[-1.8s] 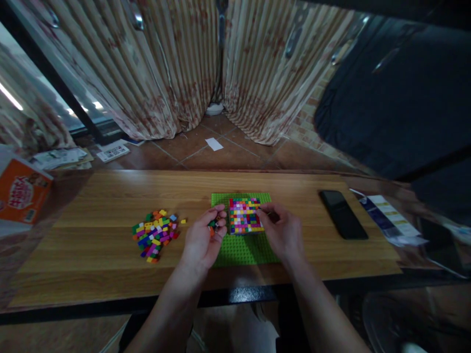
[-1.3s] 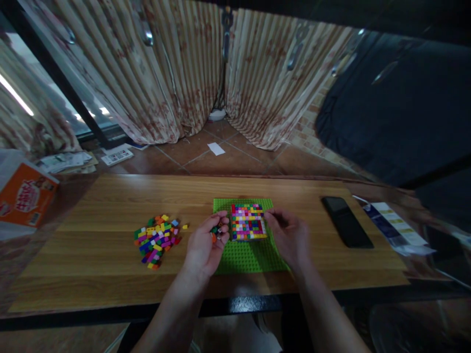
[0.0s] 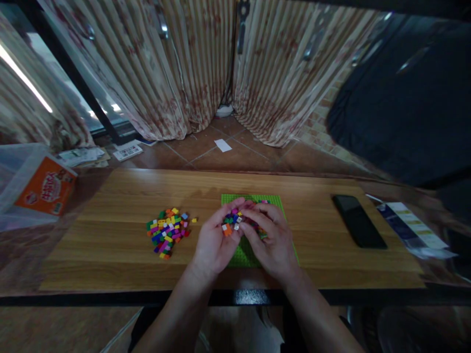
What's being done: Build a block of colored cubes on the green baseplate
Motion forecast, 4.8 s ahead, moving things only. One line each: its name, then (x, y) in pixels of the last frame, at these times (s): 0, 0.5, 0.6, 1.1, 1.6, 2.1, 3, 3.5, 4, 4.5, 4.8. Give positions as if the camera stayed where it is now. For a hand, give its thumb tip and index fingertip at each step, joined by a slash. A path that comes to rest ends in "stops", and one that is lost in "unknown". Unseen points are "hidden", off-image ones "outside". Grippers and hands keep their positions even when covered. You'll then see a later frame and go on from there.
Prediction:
small white cube: (239, 220) (269, 206) (275, 205) (274, 214) (271, 212) (271, 211) hidden hidden hidden hidden hidden
left hand: (230, 205)/(242, 200) (227, 205)/(239, 201) (225, 205)/(234, 201) (228, 212)/(234, 210) (229, 213)/(235, 210) (229, 213)/(234, 210) (225, 204)/(241, 203) (225, 206)/(238, 205) (240, 217)/(241, 220) (246, 218)/(241, 226) (236, 214)/(238, 216)
right hand: (245, 225)/(240, 214) (268, 210)/(267, 208) (274, 208)/(276, 207) (277, 216)/(271, 213) (270, 214)/(270, 211) (274, 207)/(273, 207) (266, 215)/(262, 211) (243, 218)/(237, 215) (249, 218)/(245, 218) (246, 221)/(240, 219) (253, 214)/(250, 214)

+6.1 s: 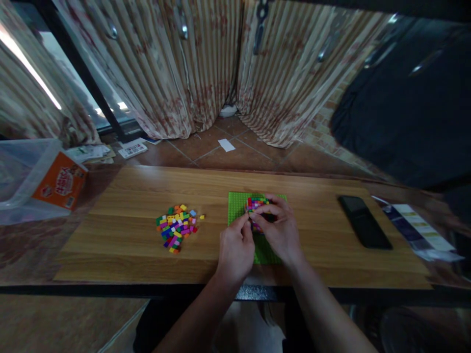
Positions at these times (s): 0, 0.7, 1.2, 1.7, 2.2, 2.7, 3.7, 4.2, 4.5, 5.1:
small light blue cube: hidden hidden (239, 226) (237, 221) (262, 211) (253, 211) hidden hidden hidden hidden
left hand: (248, 222)/(255, 215) (251, 222)/(257, 216) (229, 204)/(241, 200) (234, 205)/(244, 203) (239, 214)/(241, 211) (246, 217)/(247, 214) (247, 217)/(249, 215) (236, 209)/(244, 211) (223, 201)/(242, 199) (214, 196)/(242, 193)
right hand: (253, 213)/(253, 214) (253, 213)/(253, 214) (249, 221)/(243, 216) (240, 223)/(236, 221) (267, 214)/(260, 211) (258, 214)/(249, 215) (256, 208)/(260, 200) (257, 209)/(259, 200) (271, 208)/(267, 200) (240, 228)/(238, 222)

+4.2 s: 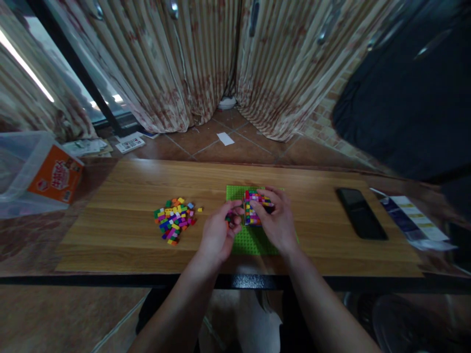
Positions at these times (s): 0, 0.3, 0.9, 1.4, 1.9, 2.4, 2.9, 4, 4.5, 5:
small white cube: hidden (233, 219) (234, 214) (235, 215) (236, 218) (238, 221) (264, 208) (256, 205) hidden hidden
small magenta cube: hidden (229, 205) (230, 201) (231, 201) (231, 201) (232, 202) (227, 209) (229, 211) (238, 212) (253, 205)
left hand: (232, 202)/(240, 203) (219, 193)/(238, 191) (211, 188)/(238, 185) (211, 188)/(237, 185) (208, 188)/(238, 185) (211, 188)/(239, 186) (226, 200)/(236, 200) (229, 202)/(239, 201) (238, 197)/(245, 208) (243, 197)/(246, 213)
right hand: (254, 201)/(256, 193) (268, 200)/(263, 192) (236, 220)/(234, 214) (237, 219)/(234, 216) (236, 220)/(234, 221) (240, 223)/(233, 225) (267, 208)/(263, 206) (258, 207)/(257, 207) (248, 215)/(241, 208) (246, 214)/(240, 213)

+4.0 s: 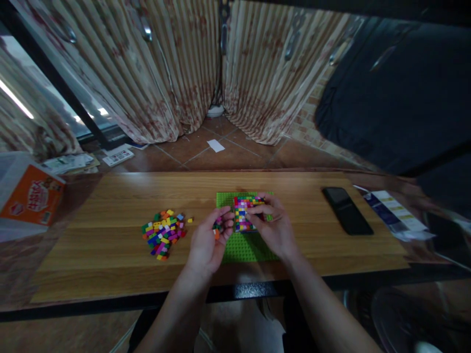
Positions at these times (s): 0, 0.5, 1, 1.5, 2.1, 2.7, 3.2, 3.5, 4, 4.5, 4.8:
small magenta cube: (219, 221) (227, 221) (242, 213) (255, 205) (251, 209) hidden hidden hidden hidden hidden hidden
small dark green cube: hidden hidden hidden hidden hidden hidden hidden hidden (223, 222) (256, 213) (252, 213)
small orange cube: (217, 235) (222, 238) hidden hidden hidden hidden hidden (213, 233) (219, 233) (215, 227) (213, 224)
left hand: (219, 211)/(229, 209) (226, 206)/(234, 216) (230, 206)/(235, 221) (226, 207)/(235, 210) (225, 207)/(234, 209) (228, 207)/(234, 211) (228, 207)/(235, 211) (205, 201)/(225, 202) (202, 199)/(231, 198) (217, 213)/(220, 211) (214, 212)/(217, 210)
right hand: (248, 213)/(247, 213) (237, 223)/(229, 217) (235, 222)/(229, 222) (260, 210)/(254, 206) (256, 211)/(251, 210) unknown

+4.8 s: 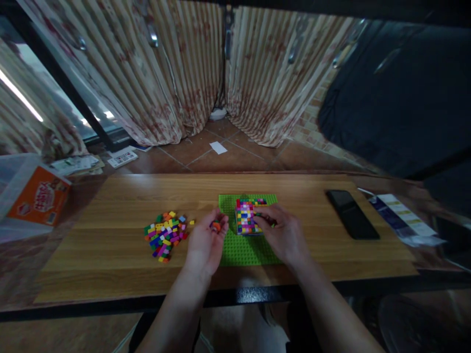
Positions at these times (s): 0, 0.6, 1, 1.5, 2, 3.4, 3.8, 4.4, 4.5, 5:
small orange cube: (216, 227) (224, 224) (226, 223) (231, 219) (234, 214) (241, 214) stops
left hand: (217, 214)/(219, 212) (225, 219)/(226, 213) (228, 220)/(229, 212) (231, 216)/(229, 211) (233, 211)/(229, 214) (244, 217)/(237, 212) stops
right hand: (257, 218)/(251, 215) (259, 217)/(253, 216) (260, 216)/(254, 215) (262, 207)/(266, 210) (257, 210)/(263, 213) (271, 216)/(264, 216) (262, 215)/(258, 216) (269, 204)/(269, 199) (263, 206)/(265, 199) (258, 208)/(263, 198)

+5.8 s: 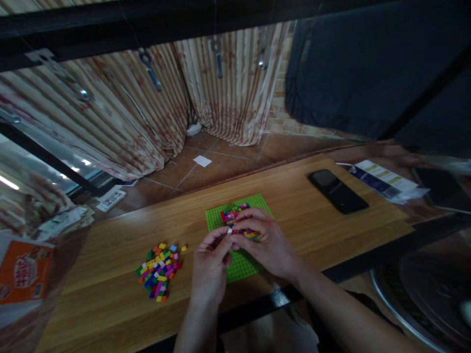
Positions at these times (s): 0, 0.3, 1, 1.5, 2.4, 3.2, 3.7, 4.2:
small orange cube: (234, 231) (238, 232) (251, 220) (254, 217) (247, 217) hidden hidden hidden
small white cube: (230, 230) (233, 231) (226, 228) (227, 228) (228, 229) (240, 231) (256, 217) (256, 213)
left hand: (236, 236)/(230, 230) (239, 235)/(234, 229) (233, 233)/(226, 229) (234, 234)/(228, 228) (234, 233)/(231, 230) (239, 234)/(241, 238) (217, 228)/(216, 227) (219, 231)/(219, 228)
right hand: (232, 235)/(231, 234) (242, 229)/(237, 231) (254, 219)/(248, 223) (257, 218)/(250, 216) (250, 214)/(254, 219) (244, 230)/(238, 232) (257, 220)/(254, 222) (259, 214)/(255, 216)

